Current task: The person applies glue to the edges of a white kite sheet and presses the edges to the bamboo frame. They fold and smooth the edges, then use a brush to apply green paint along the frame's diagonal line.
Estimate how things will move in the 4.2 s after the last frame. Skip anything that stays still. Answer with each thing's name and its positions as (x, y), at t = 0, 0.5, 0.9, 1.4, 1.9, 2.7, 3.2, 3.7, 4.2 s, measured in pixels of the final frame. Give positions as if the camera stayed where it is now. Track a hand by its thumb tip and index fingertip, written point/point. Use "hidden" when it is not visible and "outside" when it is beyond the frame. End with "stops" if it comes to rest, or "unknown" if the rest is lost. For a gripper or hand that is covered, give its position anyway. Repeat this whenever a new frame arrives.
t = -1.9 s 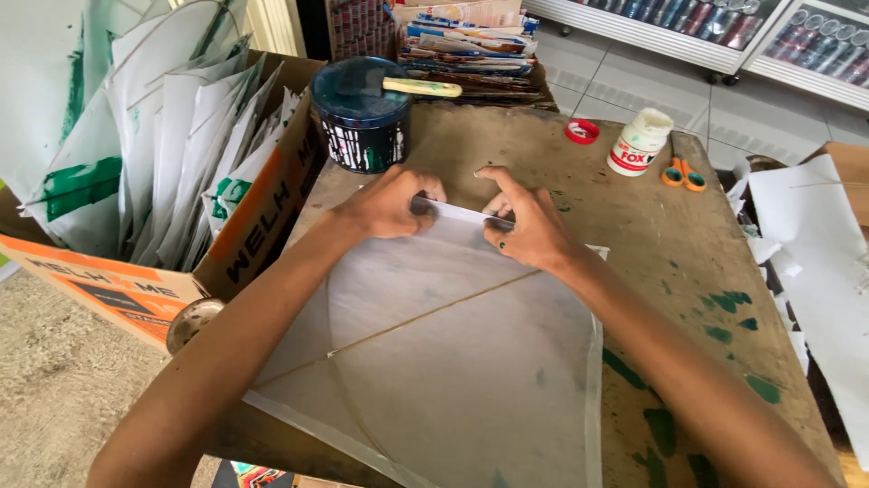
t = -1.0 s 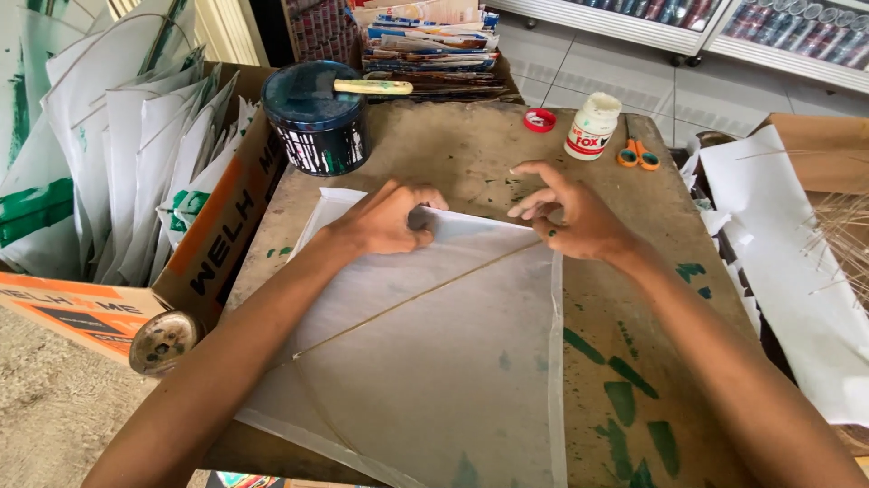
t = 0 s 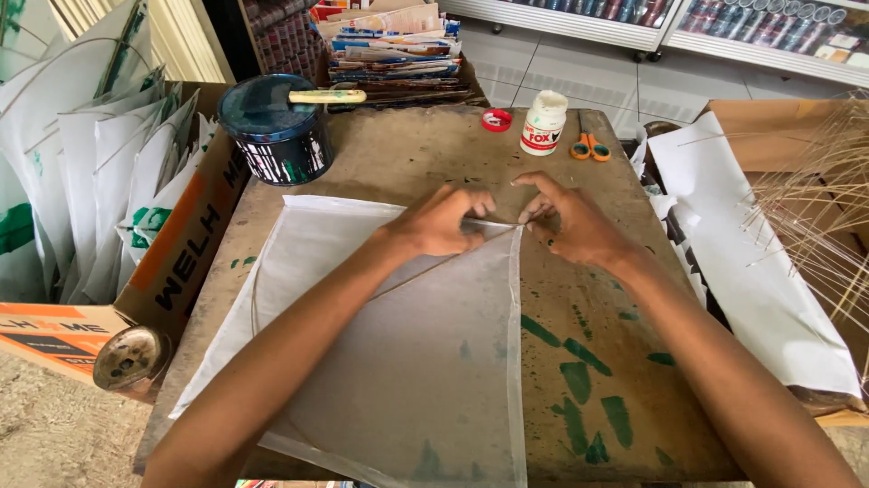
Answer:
white paper kite with bamboo frame: (375, 325) (379, 325) (378, 324) (378, 324) (373, 322) (388, 343) (398, 369) (388, 268) (502, 237)
left hand: (480, 235)/(490, 217) (491, 233)/(502, 224) (503, 233)/(509, 224) (504, 228)/(512, 223) (503, 222)/(513, 216) (545, 296)/(532, 288) (577, 292)/(551, 291) (551, 266)/(547, 258) (566, 217)/(578, 212)
right hand: (533, 229)/(510, 182) (548, 243)/(516, 193) (539, 234)/(515, 181) (539, 237)/(524, 179) (531, 225)/(524, 179) (542, 223)/(543, 165) (559, 240)/(572, 159) (554, 246)/(569, 156) (556, 238)/(558, 193)

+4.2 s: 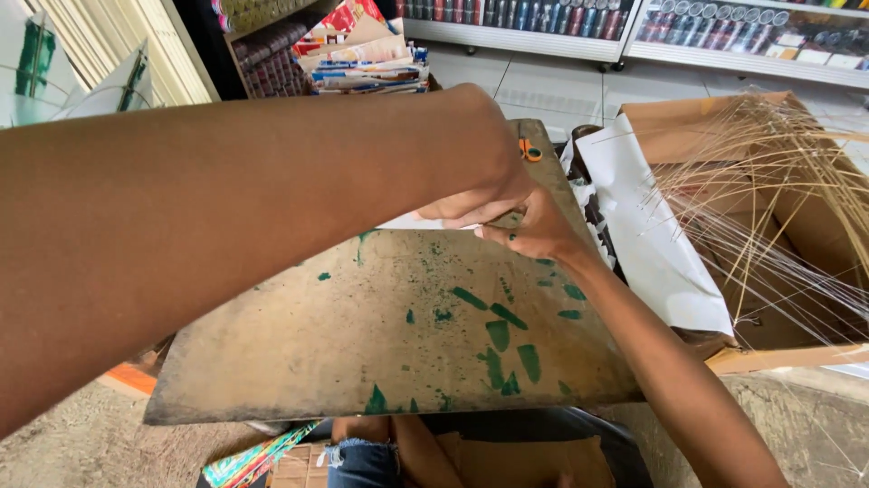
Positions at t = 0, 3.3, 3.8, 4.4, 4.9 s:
white paper kite with bamboo frame: (414, 222) (354, 164) (359, 169) (365, 170) (376, 181)
left hand: (442, 201)/(459, 199) (312, 91)/(302, 80) unknown
right hand: (465, 223)/(463, 189) (479, 237)/(489, 178) (476, 247)/(484, 181) (480, 258)/(491, 195) (436, 268)/(430, 235)

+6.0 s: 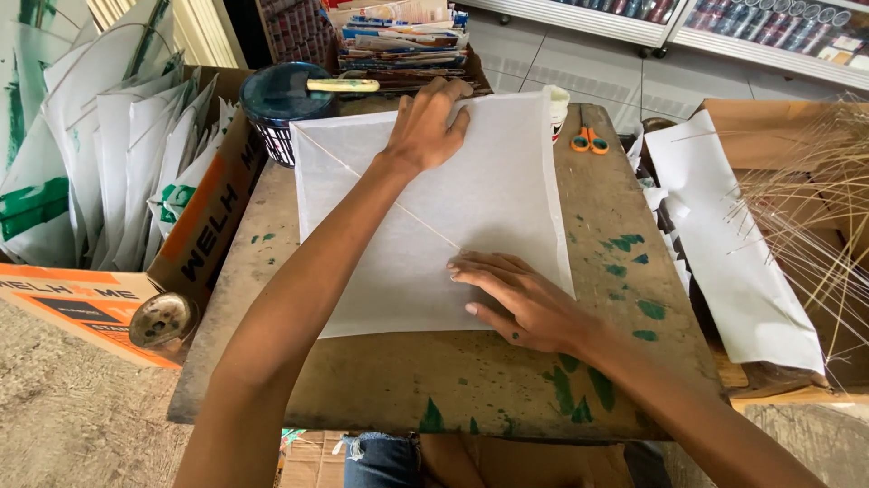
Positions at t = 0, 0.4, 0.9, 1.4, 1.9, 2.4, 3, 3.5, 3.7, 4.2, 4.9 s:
white paper kite with bamboo frame: (432, 220) (430, 236) (428, 240) (430, 238) (429, 239) (429, 240) (428, 240) (427, 244) stops
left hand: (461, 111)/(470, 93) (460, 144)/(461, 129) (452, 316)/(478, 277) (451, 333)/(466, 322) (440, 332)/(452, 330) (436, 336)/(458, 328) (427, 337)/(431, 339) (417, 341)/(432, 338) (413, 347)/(435, 343) (408, 341)/(434, 337) (375, 336)/(398, 334)
right hand: (470, 308)/(450, 280) (470, 325)/(446, 287) (489, 343)/(464, 314) (497, 332)/(475, 314) (500, 329)/(482, 316) (503, 332)/(489, 319) (507, 321)/(488, 317) (507, 333)/(494, 321) (506, 343)/(494, 331) (508, 348)/(494, 334) (508, 331)/(492, 324)

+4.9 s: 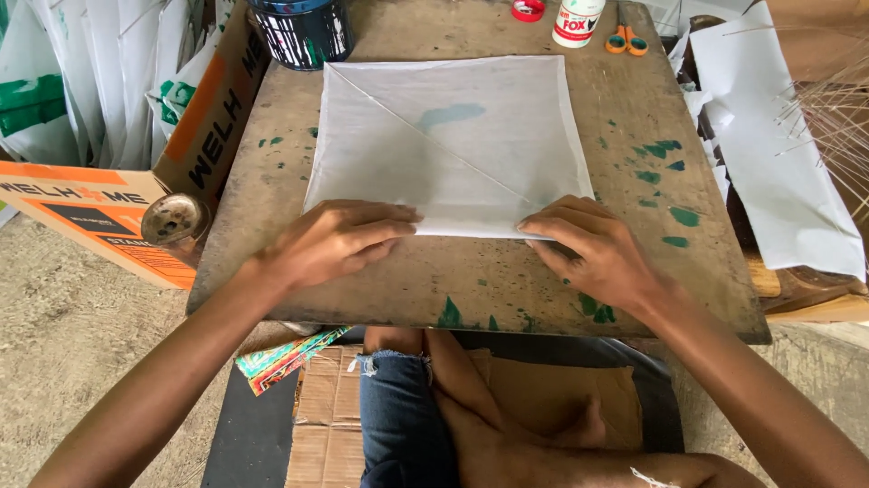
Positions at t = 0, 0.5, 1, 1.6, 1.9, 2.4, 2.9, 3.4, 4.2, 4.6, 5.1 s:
white paper kite with bamboo frame: (448, 144) (446, 144) (442, 150) (442, 152) (441, 154) (441, 160) (443, 160) (444, 162) (451, 163) (459, 157) (444, 157)
left hand: (394, 240)/(418, 237) (355, 231)/(386, 238) (333, 245)/(379, 256) (340, 260)/(376, 260) (345, 258)/(378, 261) (348, 273)/(380, 274) (352, 287)/(392, 284) (397, 295)/(447, 286) (444, 297)/(475, 284) (455, 294)/(480, 281) (385, 294)/(422, 282)
right hand: (532, 237)/(517, 227) (538, 234)/(515, 232) (547, 249)/(515, 240) (540, 261)/(513, 252) (538, 266)/(511, 253) (540, 276)/(514, 263) (544, 277)/(511, 267) (510, 281)/(466, 256) (586, 283)/(556, 236) (609, 289)/(582, 237) (505, 272)/(453, 243)

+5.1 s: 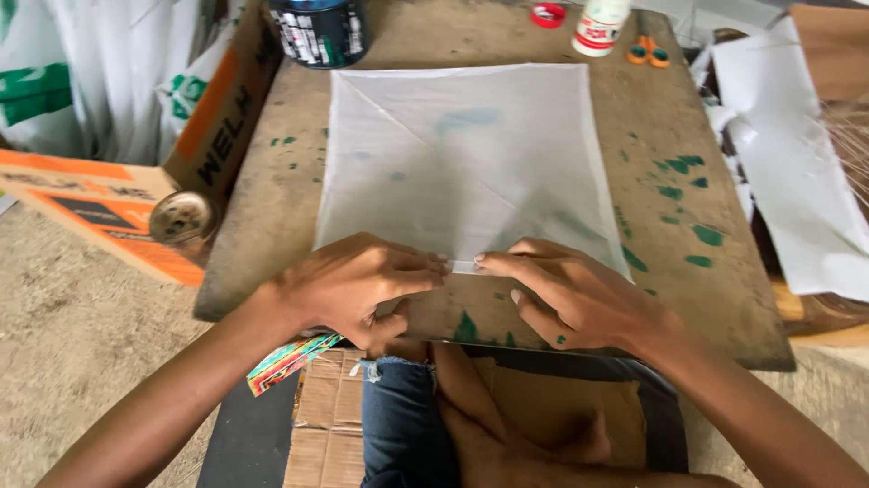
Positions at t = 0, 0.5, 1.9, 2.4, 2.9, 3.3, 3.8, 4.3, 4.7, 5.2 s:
white paper kite with bamboo frame: (466, 165) (428, 165) (470, 168) (476, 175) (476, 178) (468, 154) (455, 164) (462, 153) (463, 162) (465, 154)
left hand: (399, 305)/(437, 293) (309, 304)/(361, 283) (342, 98)/(339, 80) (344, 58)/(343, 71) (348, 46)/(336, 64) (329, 91)/(337, 112) (308, 86)/(301, 97) (411, 145)/(410, 109) (425, 178)/(421, 117) (427, 176)/(422, 118)
right hand: (524, 286)/(472, 255) (423, 276)/(362, 253) (412, 201)/(385, 178) (456, 184)/(429, 165) (509, 175)/(486, 151) (520, 150)/(500, 131) (524, 122)/(506, 104) (463, 151)/(440, 127) (503, 158)/(496, 117) (530, 152)/(531, 111)

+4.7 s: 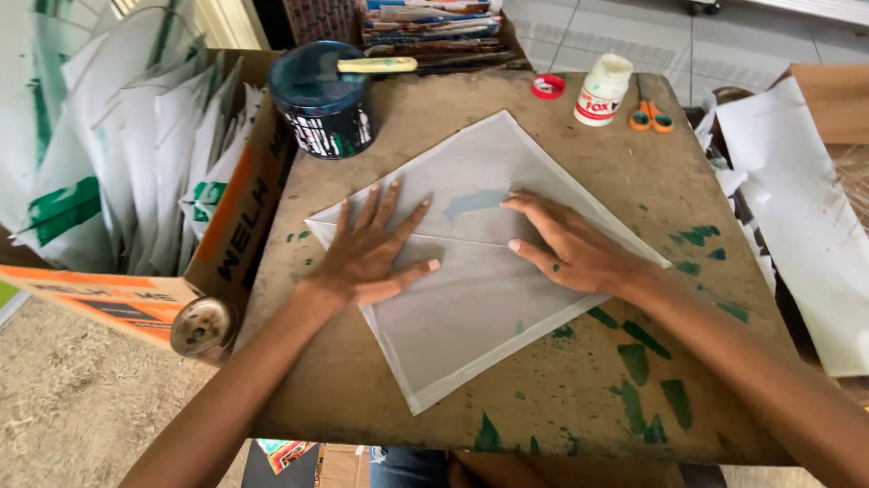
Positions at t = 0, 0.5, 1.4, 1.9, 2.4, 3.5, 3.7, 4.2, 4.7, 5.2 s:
paintbrush with pale yellow handle: (357, 65) (357, 65) (357, 65) (357, 65) (362, 30) (388, 180) (388, 185) (383, 186) (374, 192) (368, 194)
left hand: (436, 268)/(429, 205) (438, 266)/(430, 205) (384, 244)/(374, 216) (370, 243)/(366, 222) (347, 249)/(344, 225) (303, 232)/(317, 238) (301, 232)/(312, 239) (320, 237)/(302, 219) (312, 231)/(292, 199) (307, 231)/(290, 200)
right hand: (513, 247)/(503, 203) (540, 238)/(537, 193) (375, 44)/(404, 70) (363, 48)/(384, 65) (388, 6)/(390, 20) (410, 167)/(411, 162) (410, 171)/(409, 165) (405, 174)/(403, 166) (395, 180)/(389, 170) (388, 184)/(384, 175)

